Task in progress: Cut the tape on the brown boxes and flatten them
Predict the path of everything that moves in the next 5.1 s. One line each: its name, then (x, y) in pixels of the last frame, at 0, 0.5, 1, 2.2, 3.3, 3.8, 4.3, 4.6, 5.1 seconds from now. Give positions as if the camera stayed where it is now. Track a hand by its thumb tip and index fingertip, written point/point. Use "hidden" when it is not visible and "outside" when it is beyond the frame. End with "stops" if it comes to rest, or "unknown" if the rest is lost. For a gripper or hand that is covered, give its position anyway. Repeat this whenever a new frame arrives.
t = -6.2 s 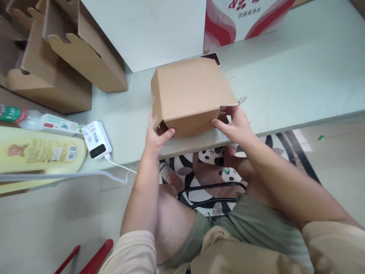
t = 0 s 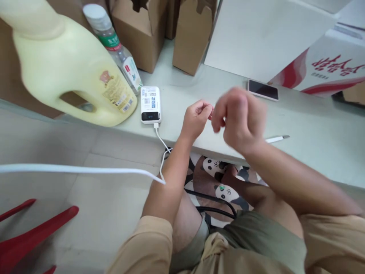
brown cardboard box: (192, 37) (193, 31) (235, 102) (241, 118) (230, 101) (227, 98) (245, 98) (247, 98) (247, 111)
left hand: (212, 106)/(212, 112) (206, 103)/(207, 108) (196, 87)/(195, 82) (234, 98)/(233, 93) (207, 92)/(214, 85) (205, 89)/(206, 83) (226, 101)/(227, 109) (230, 105)/(228, 113) (231, 118)/(226, 114)
right hand: (222, 74)/(214, 100) (210, 35)/(204, 38) (289, 126)/(286, 118) (286, 138)/(284, 125) (282, 134)/(274, 121) (270, 132)/(261, 122) (273, 140)/(278, 117) (286, 142)/(286, 120) (293, 144)/(284, 133)

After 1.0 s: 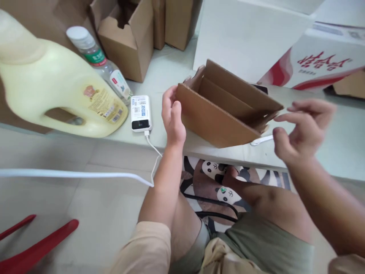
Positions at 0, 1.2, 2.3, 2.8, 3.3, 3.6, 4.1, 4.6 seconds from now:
brown cardboard box: (224, 105) (234, 120) (221, 104) (218, 101) (236, 100) (238, 100) (239, 112) (224, 122)
left hand: (178, 95)/(179, 90) (219, 102)/(219, 97) (194, 98)/(199, 90) (191, 95)/(192, 89) (214, 104)/(217, 112) (219, 108)/(219, 116) (222, 120)/(217, 117) (224, 108)/(221, 103)
right hand: (274, 126)/(270, 118) (275, 138)/(272, 124) (272, 133)/(264, 121) (261, 132)/(253, 122) (263, 140)/(267, 116) (276, 141)/(273, 120) (282, 143)/(272, 132) (262, 151)/(255, 143)

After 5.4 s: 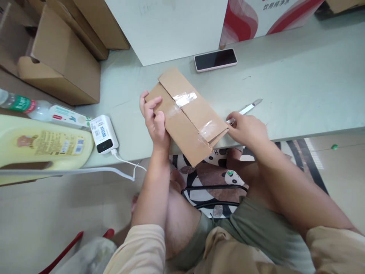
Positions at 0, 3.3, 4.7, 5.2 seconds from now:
brown cardboard box: (187, 116) (194, 116) (194, 115) (197, 115)
white utility knife: (244, 111) hidden (248, 202) (271, 212)
left hand: (158, 114)/(159, 102) (166, 114)/(165, 102) (168, 113)/(165, 102) (167, 111)/(165, 102)

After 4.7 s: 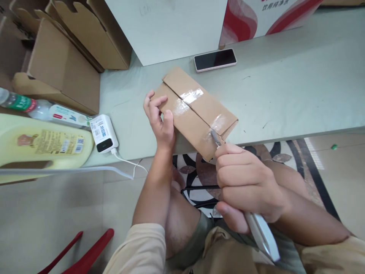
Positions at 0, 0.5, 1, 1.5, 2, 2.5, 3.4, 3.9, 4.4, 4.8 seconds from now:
brown cardboard box: (194, 114) (197, 114) (193, 113) (185, 116) (188, 96) (200, 91) (202, 94) (195, 114) (183, 92) (195, 104)
white utility knife: (245, 198) (268, 206) (239, 122) (232, 103) (230, 94) stops
left hand: (167, 112)/(165, 101) (167, 110)/(165, 101) (165, 111)/(164, 100) (155, 113)/(155, 101) (152, 104)/(159, 108) (164, 106)/(163, 103) (157, 105)/(160, 107) unknown
right hand: (217, 201)/(240, 212) (233, 203)/(263, 227) unknown

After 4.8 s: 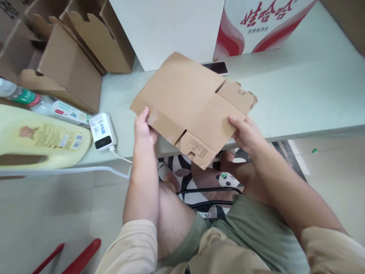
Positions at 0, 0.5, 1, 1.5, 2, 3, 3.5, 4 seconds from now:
brown cardboard box: (191, 107) (356, 68) (306, 36) stops
brown cardboard box: (64, 70) (64, 70) (64, 70) (64, 70) (64, 70) (64, 70) (89, 73) hidden
left hand: (148, 104)/(151, 104) (157, 102)/(164, 108) (160, 103)/(167, 108) (143, 109)/(154, 114) (119, 111)/(133, 114) (117, 109)/(130, 119) (101, 117)/(116, 124) (104, 117)/(130, 110)
right hand: (227, 115)/(229, 120) outside (298, 90)/(295, 87) (247, 108)/(249, 103) (123, 99)/(107, 86) (79, 106)/(53, 80) (75, 72)/(64, 43) unknown

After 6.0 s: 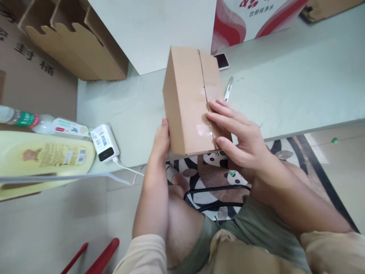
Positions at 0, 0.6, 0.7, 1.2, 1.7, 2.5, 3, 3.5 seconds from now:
brown cardboard box: (194, 103) (190, 111) (188, 112) stops
white utility knife: (228, 90) (228, 90) (228, 90) (228, 90) (228, 90) (223, 127) (251, 94) (214, 176)
right hand: (216, 141)/(202, 115) (210, 143)/(193, 125) (208, 144)/(191, 126) (220, 120)/(215, 105) (216, 123)/(219, 111) (222, 123)/(210, 116) (236, 108)/(241, 104) (214, 203)/(208, 191)

